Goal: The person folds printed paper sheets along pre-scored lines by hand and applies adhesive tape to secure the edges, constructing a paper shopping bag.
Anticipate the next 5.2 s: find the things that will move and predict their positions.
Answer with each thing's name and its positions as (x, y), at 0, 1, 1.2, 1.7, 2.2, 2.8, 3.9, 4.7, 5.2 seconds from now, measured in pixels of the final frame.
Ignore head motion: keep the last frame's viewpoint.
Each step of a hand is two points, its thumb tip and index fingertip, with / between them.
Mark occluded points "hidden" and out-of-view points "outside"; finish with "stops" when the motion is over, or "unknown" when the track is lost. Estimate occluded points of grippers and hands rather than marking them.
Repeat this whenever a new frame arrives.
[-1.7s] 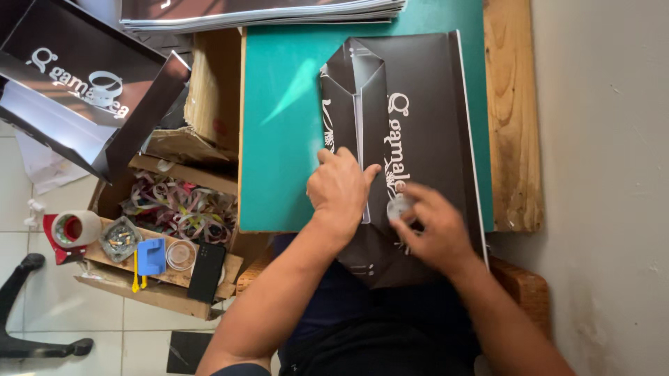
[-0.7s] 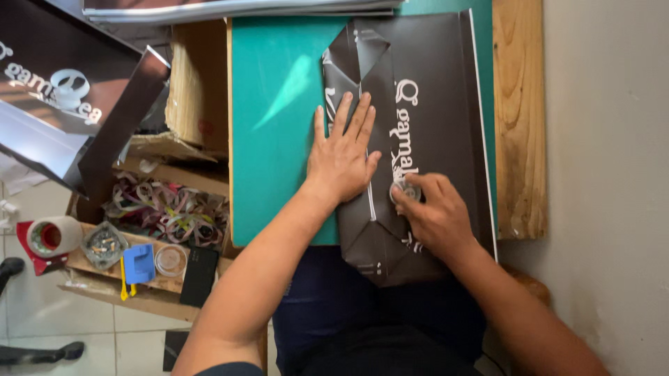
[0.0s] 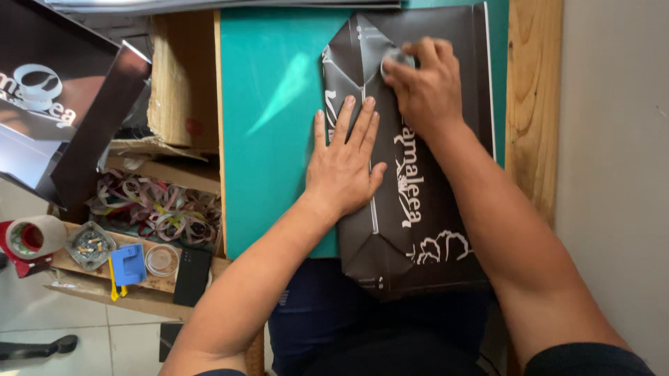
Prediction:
dark brown printed paper bag: (410, 151) (420, 154) (419, 152) (428, 177) (422, 147) (418, 145) (418, 156) (405, 211) (391, 207)
small round clear plastic lid: (396, 66) (412, 247) (408, 260) (349, 234) (342, 189) (340, 56) (335, 260) (530, 167) (530, 167)
left hand: (383, 166)/(374, 112) (385, 162)/(376, 106) (386, 157)/(379, 101) (354, 253)/(338, 259) (350, 249)/(357, 279) (350, 249)/(358, 278) (313, 239)/(356, 252) (295, 233)/(290, 201) (348, 130)/(326, 86)
right hand: (392, 78)/(387, 64) (404, 273)/(401, 253) (404, 287)/(397, 271) (357, 262)/(346, 240) (345, 205)/(331, 186) (345, 67)/(333, 63) (340, 288)/(329, 264) (397, 170)/(398, 135) (370, 162)/(374, 123)

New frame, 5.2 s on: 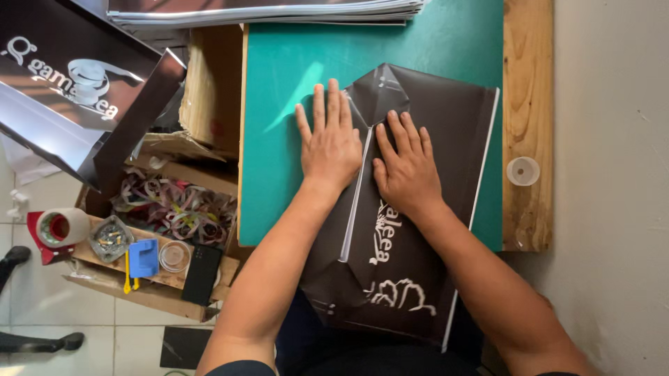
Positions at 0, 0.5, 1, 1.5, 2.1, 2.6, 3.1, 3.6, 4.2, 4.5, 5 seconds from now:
dark brown printed paper bag: (395, 204) (387, 216) (371, 220) (364, 224) (358, 222) (349, 223) (324, 206) (312, 201) stops
small round clear plastic lid: (523, 171) (523, 171) (523, 171) (523, 171) (523, 171) (523, 171) (515, 173) (445, 218) (420, 164) (403, 129) (392, 100)
left hand: (357, 133)/(339, 93) (374, 134)/(352, 97) (372, 137)/(368, 90) (373, 135)/(373, 81) (367, 134)/(368, 82) (378, 124)/(373, 97) (379, 127)/(384, 98) (384, 130)/(391, 99) (384, 131)/(388, 84) (383, 132)/(381, 76) (382, 131)/(376, 74)
right hand: (376, 161)/(381, 126) (382, 166)/(379, 137) (381, 123)/(411, 77) (396, 162)/(389, 107) (387, 178)/(380, 121) (488, 133)/(469, 129) (509, 178)/(503, 157) (449, 230)/(444, 212) (416, 179)/(409, 160) (401, 145)/(393, 127) (385, 113)/(383, 96)

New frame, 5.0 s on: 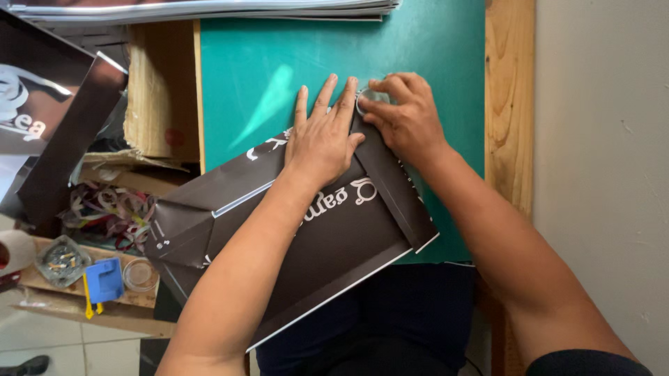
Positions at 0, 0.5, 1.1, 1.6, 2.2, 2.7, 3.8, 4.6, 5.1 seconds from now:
dark brown printed paper bag: (293, 219) (291, 212) (291, 211) (287, 204) (290, 213) (302, 226) (344, 230) (360, 225) (369, 232)
small round clear plastic lid: (371, 102) (408, 163) (442, 249) (376, 173) (422, 252) (497, 187) (492, 191) stops
left hand: (361, 139)/(351, 77) (361, 132)/(351, 74) (361, 131)/(348, 76) (362, 129)/(350, 72) (357, 140)/(386, 124) (362, 162)/(375, 124) (356, 152)/(334, 89) (327, 144)/(311, 126) (348, 185)/(359, 124)
right hand: (364, 119)/(360, 101) (401, 179)/(399, 162) (436, 256)/(432, 240) (371, 189)/(366, 174) (414, 266)/(411, 252) (485, 190)/(494, 179) (362, 186)/(371, 138) (360, 172)/(372, 120) (360, 165)/(376, 99)

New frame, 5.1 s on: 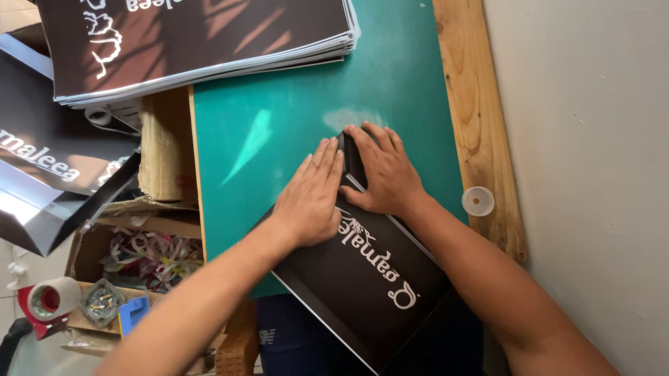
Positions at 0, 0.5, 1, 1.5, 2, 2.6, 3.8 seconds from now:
dark brown printed paper bag: (355, 251) (352, 249) (355, 248) (352, 243) (347, 257) (281, 185) (281, 182)
small round clear plastic lid: (478, 201) (478, 201) (478, 201) (478, 201) (478, 201) (478, 201) (376, 130)
left hand: (333, 207)/(336, 150) (335, 211)/(340, 157) (348, 205)/(338, 149) (353, 208)/(339, 151) (342, 180)/(335, 173) (365, 206)/(355, 185) (364, 205)/(358, 166)
right hand: (343, 188)/(349, 127) (345, 188)/(345, 130) (346, 184)/(348, 129) (349, 185)/(345, 132) (355, 184)/(359, 133) (406, 250)/(408, 228) (367, 142)/(365, 127)

